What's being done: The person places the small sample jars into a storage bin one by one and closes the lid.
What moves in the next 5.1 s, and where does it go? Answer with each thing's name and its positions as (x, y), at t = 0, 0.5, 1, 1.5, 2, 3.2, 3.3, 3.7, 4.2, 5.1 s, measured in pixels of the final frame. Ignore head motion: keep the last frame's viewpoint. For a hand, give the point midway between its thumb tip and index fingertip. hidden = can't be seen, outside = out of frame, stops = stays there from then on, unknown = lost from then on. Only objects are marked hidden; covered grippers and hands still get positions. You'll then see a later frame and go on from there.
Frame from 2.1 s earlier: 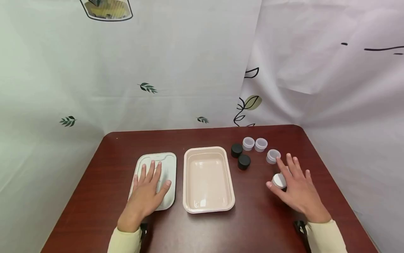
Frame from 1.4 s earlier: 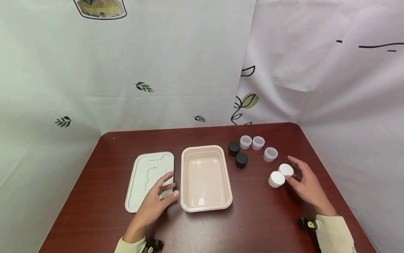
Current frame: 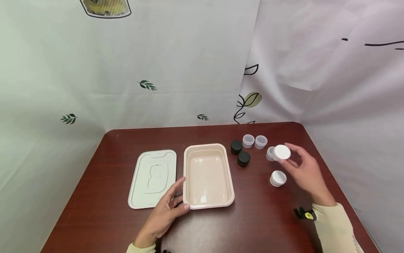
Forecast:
small white jar: (282, 153) (223, 150) (203, 155) (197, 158) stops
small white jar: (278, 179) (278, 179) (278, 179) (278, 179) (278, 179) (278, 179) (278, 179) (278, 179) (276, 179) (247, 162)
right hand: (281, 154) (222, 151) (201, 156) (194, 159) (195, 164) (255, 155) (264, 159) (278, 172) (276, 179) (246, 162)

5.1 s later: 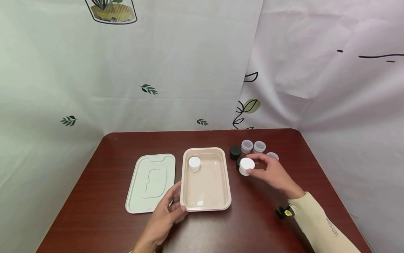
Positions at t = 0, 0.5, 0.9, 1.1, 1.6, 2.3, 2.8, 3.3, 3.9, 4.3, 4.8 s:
small white jar: (247, 166) (219, 160) (202, 167) (200, 169) (194, 175) stops
right hand: (245, 166) (216, 162) (199, 168) (197, 170) (192, 177) (192, 176) (207, 161) (244, 159) (276, 160) (273, 159) (270, 158)

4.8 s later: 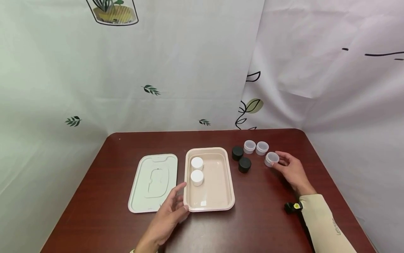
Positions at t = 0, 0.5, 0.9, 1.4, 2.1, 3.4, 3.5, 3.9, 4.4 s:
small translucent jar: (271, 160) (269, 155) (255, 153) (227, 162) (200, 186) (196, 187) stops
right hand: (273, 159) (269, 153) (255, 152) (225, 163) (197, 188) (194, 190) (194, 190) (196, 184) (215, 160)

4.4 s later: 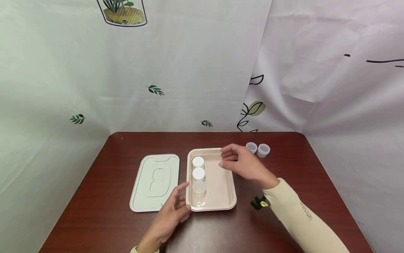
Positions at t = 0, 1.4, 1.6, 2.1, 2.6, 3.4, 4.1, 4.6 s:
small translucent jar: (263, 150) (263, 150) (263, 151) (263, 150) (262, 145) (234, 152) (208, 183) (203, 196)
right hand: (218, 160) (262, 146) (262, 147) (263, 146) (262, 141) (232, 151) (204, 185) (200, 199)

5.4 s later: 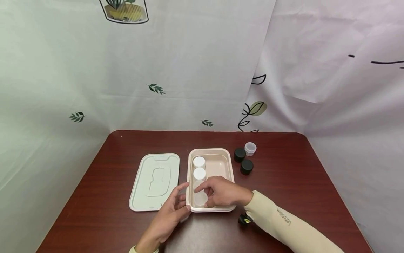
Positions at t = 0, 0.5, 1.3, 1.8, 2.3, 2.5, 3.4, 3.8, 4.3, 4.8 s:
small translucent jar: (250, 149) (250, 149) (250, 149) (250, 149) (250, 149) (250, 149) (252, 146) (247, 142) (228, 147) (215, 154)
right hand: (198, 203) (198, 203) (208, 173) (237, 142) (254, 141) (253, 145) (252, 145) (248, 142) (226, 147) (213, 154)

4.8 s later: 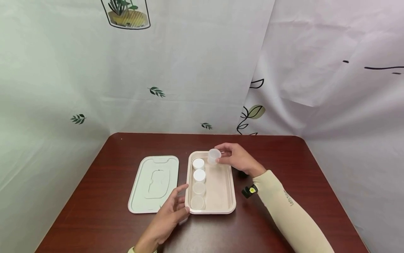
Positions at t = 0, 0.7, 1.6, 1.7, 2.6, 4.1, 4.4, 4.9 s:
small translucent jar: (214, 156) (209, 159) (210, 163) (210, 163) (210, 167) stops
right hand: (213, 156) (207, 160) (209, 163) (209, 163) (208, 168) (224, 149) (234, 149) (242, 155)

